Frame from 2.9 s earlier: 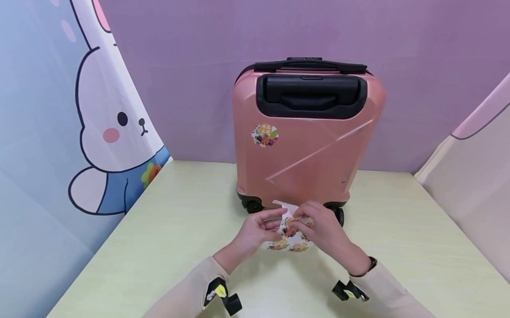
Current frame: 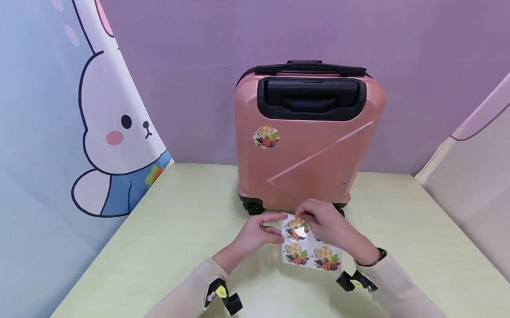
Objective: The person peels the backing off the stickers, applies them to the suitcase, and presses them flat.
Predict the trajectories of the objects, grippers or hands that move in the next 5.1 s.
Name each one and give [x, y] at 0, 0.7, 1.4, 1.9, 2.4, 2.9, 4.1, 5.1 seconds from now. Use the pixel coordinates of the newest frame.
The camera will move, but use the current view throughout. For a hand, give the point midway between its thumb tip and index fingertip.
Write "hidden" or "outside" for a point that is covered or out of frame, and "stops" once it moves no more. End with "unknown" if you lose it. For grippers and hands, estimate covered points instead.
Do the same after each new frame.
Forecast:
white sticker backing sheet: [311, 242] [312, 243] [311, 244] [312, 245] [310, 245] [306, 248] [296, 250] [295, 251]
round fruit sticker: [297, 230] [298, 231] [298, 233] [300, 229] [302, 227] [300, 226] [302, 221] [294, 212]
round fruit sticker: [296, 254] [296, 254] [295, 255] [297, 256] [295, 256] [291, 260] [284, 266] [284, 268]
left hand: [284, 229] [285, 231] [284, 230] [286, 232] [284, 232] [282, 237] [271, 239] [279, 214]
right hand: [298, 219] [300, 221] [300, 222] [301, 219] [302, 217] [302, 217] [304, 212] [299, 202]

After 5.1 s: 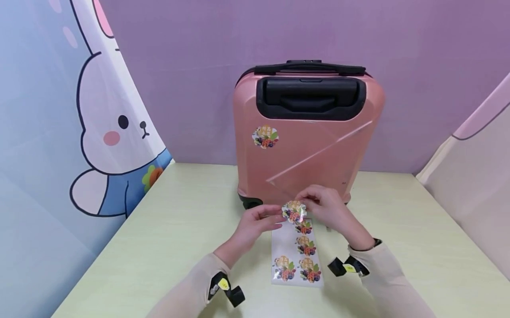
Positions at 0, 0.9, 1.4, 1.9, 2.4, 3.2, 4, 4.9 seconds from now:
round fruit sticker: [294, 212] [290, 210] [289, 206] [289, 198] [290, 186] [296, 168] [300, 150] [298, 142]
left hand: [278, 214] [278, 212] [277, 209] [277, 199] [277, 188] [281, 173] [284, 156] [283, 150]
right hand: [298, 202] [296, 199] [295, 195] [296, 186] [302, 174] [312, 159] [315, 144] [310, 142]

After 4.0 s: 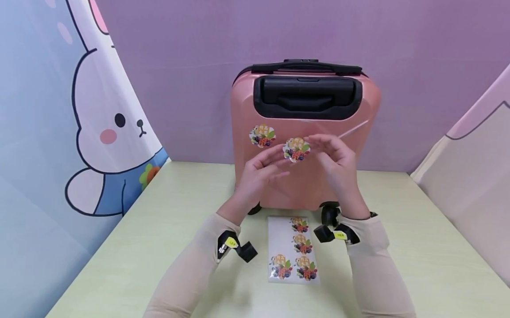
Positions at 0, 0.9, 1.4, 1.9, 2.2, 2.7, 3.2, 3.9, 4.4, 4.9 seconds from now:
left hand: [281, 155] [280, 149] [282, 149] [281, 149] [281, 150] [281, 150] [280, 150] [277, 149] [273, 158] [268, 163]
right hand: [312, 143] [307, 141] [305, 144] [305, 145] [305, 146] [315, 145] [307, 145] [300, 141] [300, 141] [293, 136]

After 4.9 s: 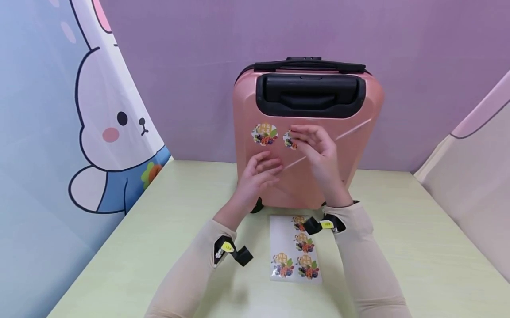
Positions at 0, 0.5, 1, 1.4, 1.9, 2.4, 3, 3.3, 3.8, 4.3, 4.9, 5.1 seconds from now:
white sticker backing sheet: [293, 247] [293, 247] [293, 247] [293, 247] [293, 247] [293, 247] [293, 247] [293, 247] [302, 246] [302, 243] [293, 235] [291, 234]
round fruit sticker: [282, 264] [282, 264] [282, 264] [282, 264] [282, 264] [282, 264] [282, 264] [282, 264] [295, 263] [295, 258] [289, 246] [287, 245]
left hand: [271, 161] [269, 163] [267, 165] [263, 171] [257, 188] [255, 214] [259, 234] [262, 236] [274, 236] stops
right hand: [296, 135] [285, 146] [296, 151] [310, 148] [316, 162] [310, 191] [300, 218] [296, 232] [296, 246] [298, 248] [294, 241] [292, 241]

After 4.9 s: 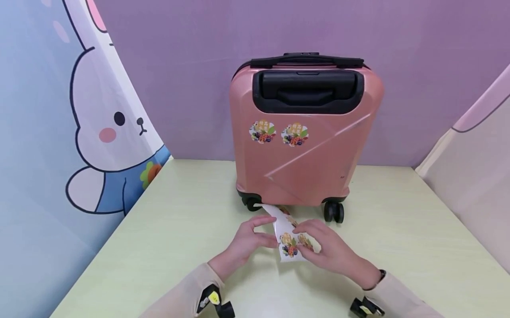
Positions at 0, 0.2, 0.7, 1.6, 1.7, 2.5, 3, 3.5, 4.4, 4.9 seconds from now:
round fruit sticker: [288, 245] [287, 244] [282, 242] [283, 240] stops
right hand: [294, 240] [292, 240] [284, 239] [283, 231] [283, 230] [280, 230] [282, 233] [284, 234] [287, 235] [287, 236]

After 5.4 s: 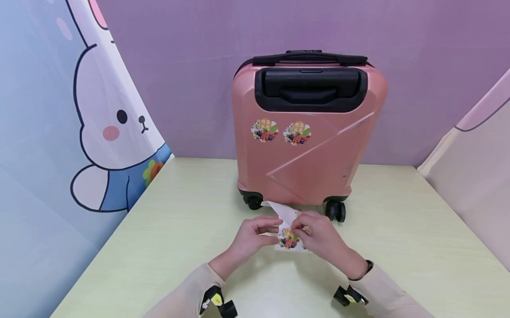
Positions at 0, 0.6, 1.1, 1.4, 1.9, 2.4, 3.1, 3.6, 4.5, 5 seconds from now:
round fruit sticker: [289, 238] [292, 235] [294, 234] [294, 235] [294, 236] [293, 238] [293, 239] [294, 241] [301, 232] [301, 231]
left hand: [279, 231] [279, 230] [281, 232] [281, 232] [281, 232] [281, 233] [280, 235] [280, 235] [277, 238] [274, 246]
right hand: [292, 231] [292, 226] [294, 225] [295, 225] [296, 226] [297, 229] [297, 232] [297, 234] [305, 226] [306, 225]

